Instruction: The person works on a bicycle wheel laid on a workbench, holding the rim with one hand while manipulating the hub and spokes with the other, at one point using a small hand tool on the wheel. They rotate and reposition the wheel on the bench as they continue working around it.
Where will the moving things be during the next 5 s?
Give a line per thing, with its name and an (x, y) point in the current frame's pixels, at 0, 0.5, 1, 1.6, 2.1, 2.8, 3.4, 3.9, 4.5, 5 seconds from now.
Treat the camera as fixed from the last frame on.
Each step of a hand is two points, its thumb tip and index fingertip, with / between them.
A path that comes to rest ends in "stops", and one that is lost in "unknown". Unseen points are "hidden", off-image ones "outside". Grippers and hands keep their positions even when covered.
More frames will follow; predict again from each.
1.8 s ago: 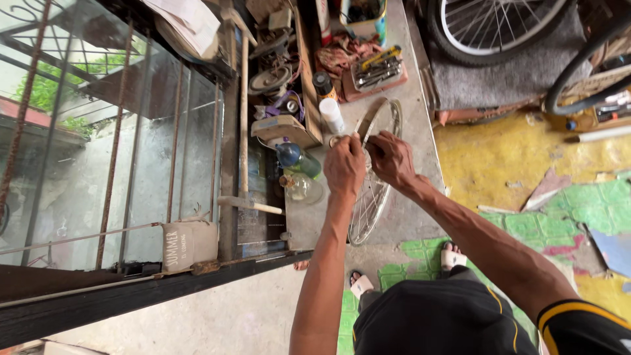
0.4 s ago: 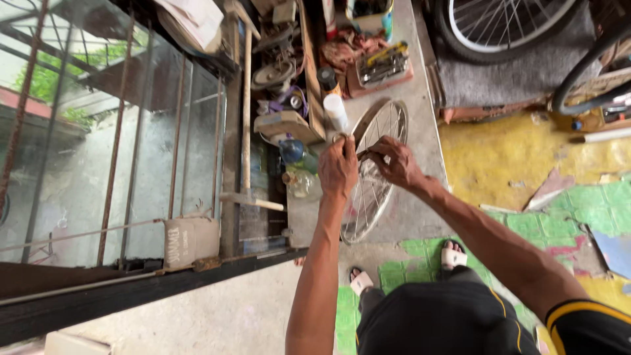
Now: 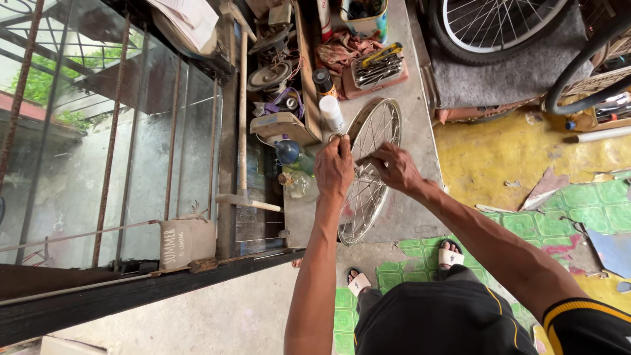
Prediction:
small piece of sandpaper: (363, 161) (368, 167) (373, 163) (373, 146) (372, 145) (377, 158) (378, 153) (379, 149) (379, 159) (382, 163)
left hand: (346, 135)/(345, 146) (349, 137)/(347, 148) (355, 134)/(352, 149) (360, 133)/(359, 147) (358, 132)/(357, 145) (361, 131)/(360, 143) (364, 132)/(362, 144) (366, 135)/(365, 146) stops
right hand: (369, 158)/(363, 160) (374, 163)/(369, 166) (379, 158)/(375, 158) (378, 147)/(373, 145) (374, 148)/(371, 146) (387, 159)/(379, 157) (384, 153)/(379, 154) (383, 150)/(378, 148) (385, 156)/(379, 155) (387, 159)/(379, 161)

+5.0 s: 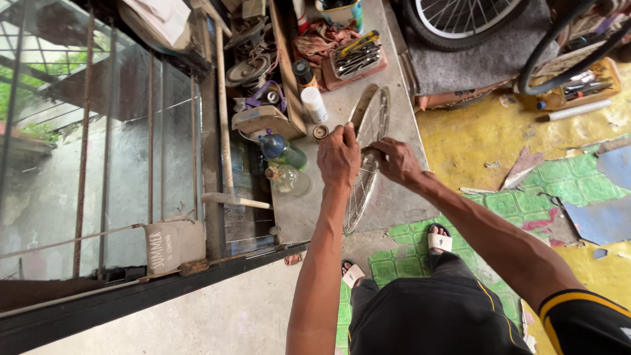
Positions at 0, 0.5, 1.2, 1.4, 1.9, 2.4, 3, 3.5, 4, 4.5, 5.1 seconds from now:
small piece of sandpaper: (367, 150) (364, 149) (365, 140) (374, 139) (378, 116) (379, 119) (378, 132) (370, 130) (371, 138) (370, 135) (371, 142)
right hand: (372, 145)/(364, 148) (369, 148)/(365, 146) (372, 140)/(366, 139) (385, 140)/(382, 139) (383, 115)/(380, 115) (378, 119)/(375, 122) (372, 129)/(372, 134) (372, 129)/(373, 129) (375, 134)/(372, 136) (376, 132)/(371, 134) (374, 139)/(373, 143)

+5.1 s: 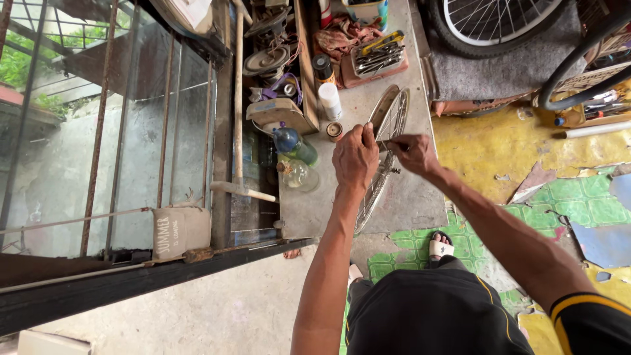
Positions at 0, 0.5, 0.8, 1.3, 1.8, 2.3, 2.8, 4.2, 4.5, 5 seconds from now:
small piece of sandpaper: (386, 145) (388, 149) (393, 120) (395, 120) (395, 119) (393, 121) (392, 119) (397, 157) stops
right hand: (390, 142)/(388, 145) (390, 148)/(388, 150) (396, 120)/(391, 123) (395, 115)/(394, 118) (397, 115)/(396, 123) (394, 115)/(394, 125) (395, 116)/(388, 123) (404, 160)/(401, 156) (388, 164)/(391, 158) (397, 164)/(389, 161)

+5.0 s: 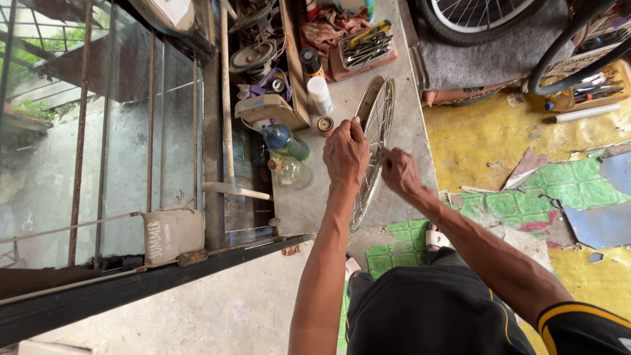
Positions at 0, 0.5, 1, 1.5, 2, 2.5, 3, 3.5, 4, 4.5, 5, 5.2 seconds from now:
small piece of sandpaper: (385, 152) (384, 148) (383, 148) (384, 146) (384, 150) (389, 152) (394, 147) (395, 145) (389, 105) (387, 113) (389, 97) (388, 131)
left hand: (357, 118)/(355, 132) (357, 115)/(357, 128) (356, 115)/(356, 129) (354, 116)/(353, 129) (352, 118)/(351, 133) (356, 118)/(355, 131) (352, 117)/(352, 131) (351, 121)/(350, 135) (359, 128)/(357, 144) (355, 129)/(352, 146) (359, 135)/(358, 150) (362, 133)/(359, 149)
right hand: (389, 156)/(381, 153) (387, 154)/(384, 152) (383, 152)/(380, 150) (386, 149)/(380, 145) (391, 154)/(380, 148) (398, 156)/(387, 150) (396, 155)/(385, 149) (401, 151)/(395, 150) (396, 108)/(388, 105) (390, 109)/(386, 104) (385, 94)/(387, 101) (387, 127)/(386, 129)

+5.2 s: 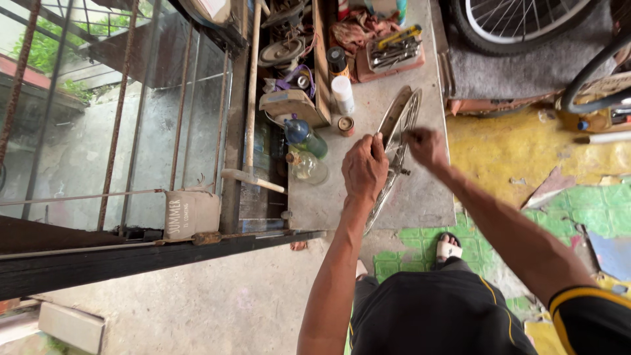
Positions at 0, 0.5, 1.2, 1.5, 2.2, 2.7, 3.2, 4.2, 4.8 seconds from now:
bare spoked metal bicycle wheel: (390, 160) (392, 161) (384, 152) (385, 150) (388, 148) (391, 145) (392, 144) (394, 144) (398, 143)
small piece of sandpaper: (407, 136) (411, 132) (393, 115) (384, 130) (390, 125) (391, 124) (391, 135) (401, 122) (398, 142)
left hand: (380, 135)/(376, 150) (381, 138)/(376, 153) (368, 141)/(362, 148) (374, 125)/(364, 133) (382, 123)/(368, 133) (384, 122)/(372, 131) (383, 120)/(370, 129) (392, 117)/(373, 127) (394, 119)/(376, 128)
right hand: (407, 132)/(406, 134) (410, 126)/(411, 127) (391, 115)/(389, 114) (385, 132)/(384, 131) (389, 129)/(389, 123) (390, 127)/(390, 124) (392, 134)/(391, 131) (399, 123)/(399, 120) (403, 137)/(401, 134)

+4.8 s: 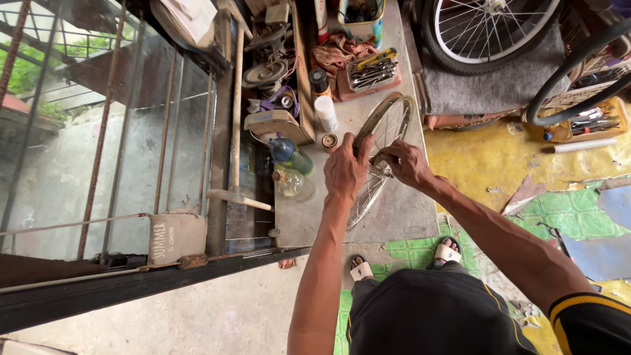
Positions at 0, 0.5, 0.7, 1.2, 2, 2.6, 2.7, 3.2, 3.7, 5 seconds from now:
small piece of sandpaper: (379, 159) (381, 153) (383, 142) (382, 155) (383, 144) (393, 145) (405, 131) (392, 124) (388, 124) (394, 115)
right hand: (383, 154)/(381, 152) (385, 149)/(383, 149) (384, 141)/(384, 142) (387, 151)/(383, 150) (383, 143)/(384, 142) (401, 147)/(393, 146) (414, 131)/(407, 132) (399, 121)/(398, 120) (394, 123)/(395, 119) (393, 115)/(395, 119)

